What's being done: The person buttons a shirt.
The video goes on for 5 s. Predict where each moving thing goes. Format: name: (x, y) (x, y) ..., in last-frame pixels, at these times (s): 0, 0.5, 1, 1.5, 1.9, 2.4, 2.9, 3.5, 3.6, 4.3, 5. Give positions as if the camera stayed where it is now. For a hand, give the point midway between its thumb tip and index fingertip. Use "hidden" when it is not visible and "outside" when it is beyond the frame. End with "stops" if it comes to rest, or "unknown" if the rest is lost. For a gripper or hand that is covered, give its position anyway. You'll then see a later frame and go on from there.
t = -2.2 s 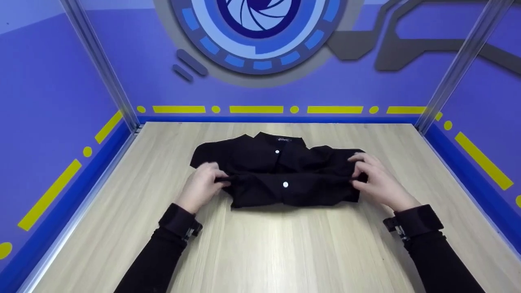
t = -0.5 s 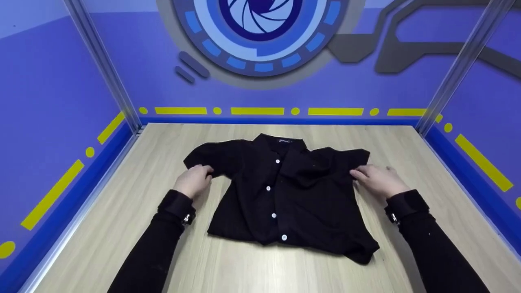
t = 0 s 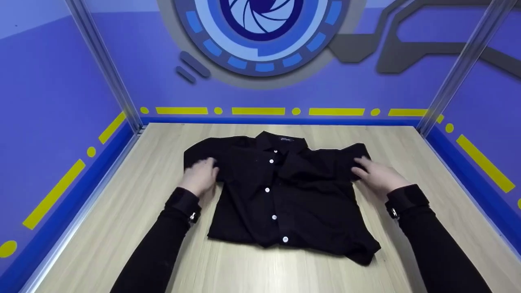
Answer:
left hand: (218, 170) (231, 172) (239, 163) (267, 177) (274, 183) (284, 186) (286, 186) (239, 192) (232, 203) (225, 230) (222, 222)
right hand: (360, 169) (357, 176) (340, 167) (314, 172) (304, 176) (292, 168) (286, 158) (336, 182) (351, 195) (375, 248) (376, 232)

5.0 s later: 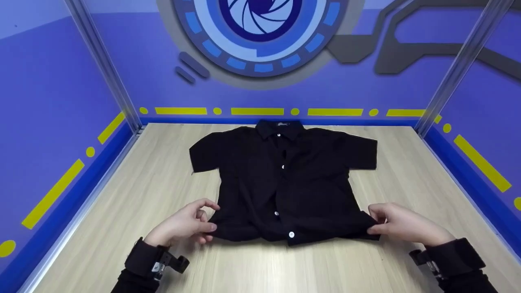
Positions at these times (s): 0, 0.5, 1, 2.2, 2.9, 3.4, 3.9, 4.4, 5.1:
black short-sleeved button-up shirt: (287, 184) (287, 186) (288, 191) (287, 195) (286, 200) (285, 205) stops
left hand: (221, 222) (226, 236) (231, 228) (281, 168) (284, 179) (283, 180) (281, 171) (280, 169) (286, 168)
right hand: (374, 232) (352, 236) (352, 233) (291, 170) (292, 175) (294, 174) (299, 169) (298, 174) (293, 166)

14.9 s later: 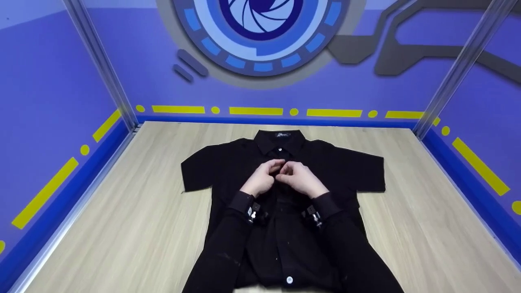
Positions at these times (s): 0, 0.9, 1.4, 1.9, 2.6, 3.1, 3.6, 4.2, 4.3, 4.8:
left hand: (280, 173) (283, 177) (284, 185) (286, 192) (285, 187) stops
right hand: (282, 179) (291, 188) stops

